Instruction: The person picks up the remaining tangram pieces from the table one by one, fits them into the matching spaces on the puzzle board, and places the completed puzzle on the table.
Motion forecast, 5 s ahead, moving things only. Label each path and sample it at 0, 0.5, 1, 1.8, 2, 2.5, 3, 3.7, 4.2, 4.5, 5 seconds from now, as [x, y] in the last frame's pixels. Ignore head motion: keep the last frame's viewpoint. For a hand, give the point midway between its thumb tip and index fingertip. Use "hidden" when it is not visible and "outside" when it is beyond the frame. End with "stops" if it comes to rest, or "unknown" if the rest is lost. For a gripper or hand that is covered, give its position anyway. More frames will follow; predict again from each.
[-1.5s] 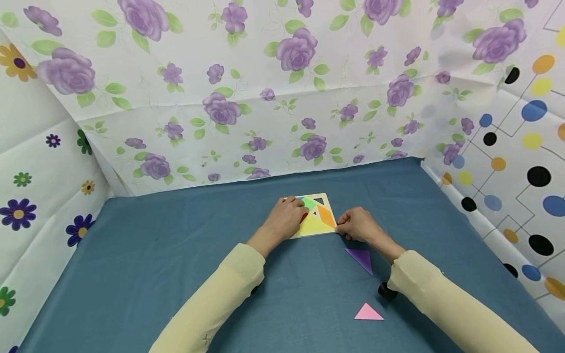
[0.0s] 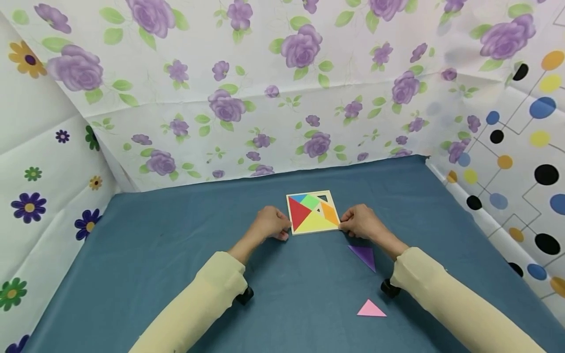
right hand: [335, 225] [336, 225] [335, 225] [341, 228] [345, 234] [348, 264] [356, 295] [357, 303] [357, 306] stops

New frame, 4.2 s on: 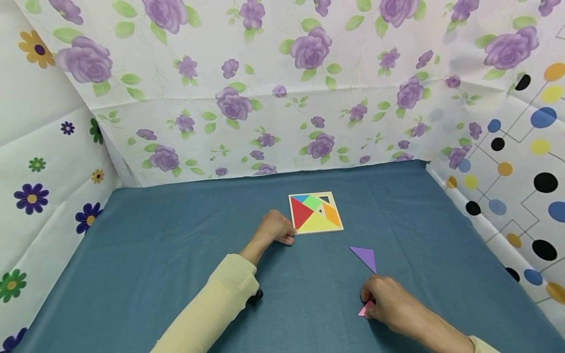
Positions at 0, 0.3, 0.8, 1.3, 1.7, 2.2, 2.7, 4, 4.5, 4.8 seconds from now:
small pink triangle tangram piece: [366, 310] [366, 310] [366, 309] [358, 272] [356, 246] [353, 229] [350, 219] [332, 207] [325, 205] [324, 205]
right hand: [358, 306] [359, 308] [357, 308] [349, 268] [349, 244] [346, 226] [342, 215] [328, 204] [320, 198] [320, 197]

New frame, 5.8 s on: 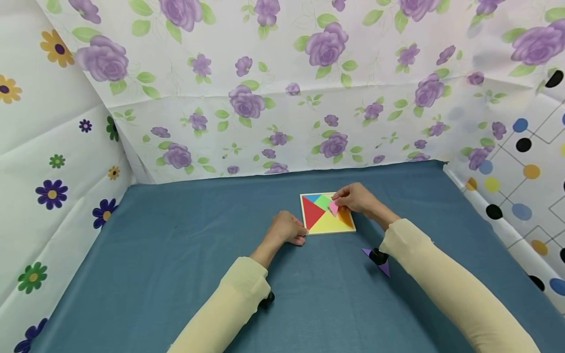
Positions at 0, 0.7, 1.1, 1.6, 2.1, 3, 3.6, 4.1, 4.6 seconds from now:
right hand: [329, 201] [329, 201] [329, 201] [328, 202] [329, 205] [347, 205] [363, 222] [371, 239] [373, 250]

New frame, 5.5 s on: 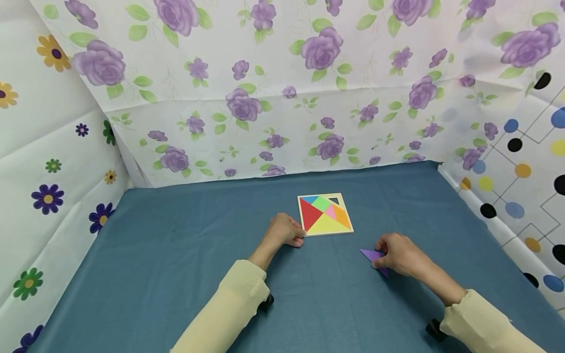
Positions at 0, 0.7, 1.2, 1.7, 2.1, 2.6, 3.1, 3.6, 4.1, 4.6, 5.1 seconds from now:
purple triangle tangram piece: [375, 258] [376, 258] [378, 254] [378, 245] [378, 238] [375, 226] [371, 217] [366, 208] [356, 200] [347, 197] [344, 193]
right hand: [369, 256] [370, 257] [370, 254] [369, 242] [371, 234] [370, 222] [367, 210] [361, 202] [353, 195] [345, 190] [343, 187]

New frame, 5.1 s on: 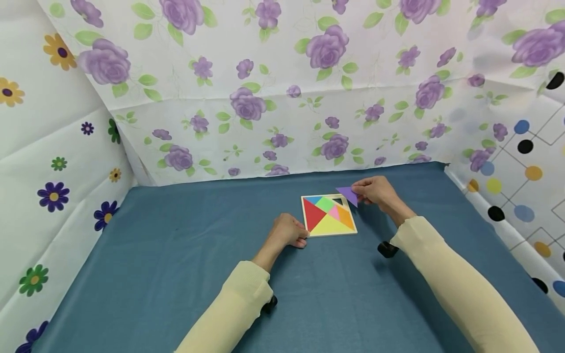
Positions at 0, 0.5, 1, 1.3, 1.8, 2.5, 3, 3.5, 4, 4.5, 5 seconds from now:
purple triangle tangram piece: [349, 194] [345, 192] [340, 192] [338, 194] [339, 197] stops
right hand: [347, 187] [344, 186] [339, 187] [337, 188] [337, 191] [336, 194] [336, 194] [337, 195] stops

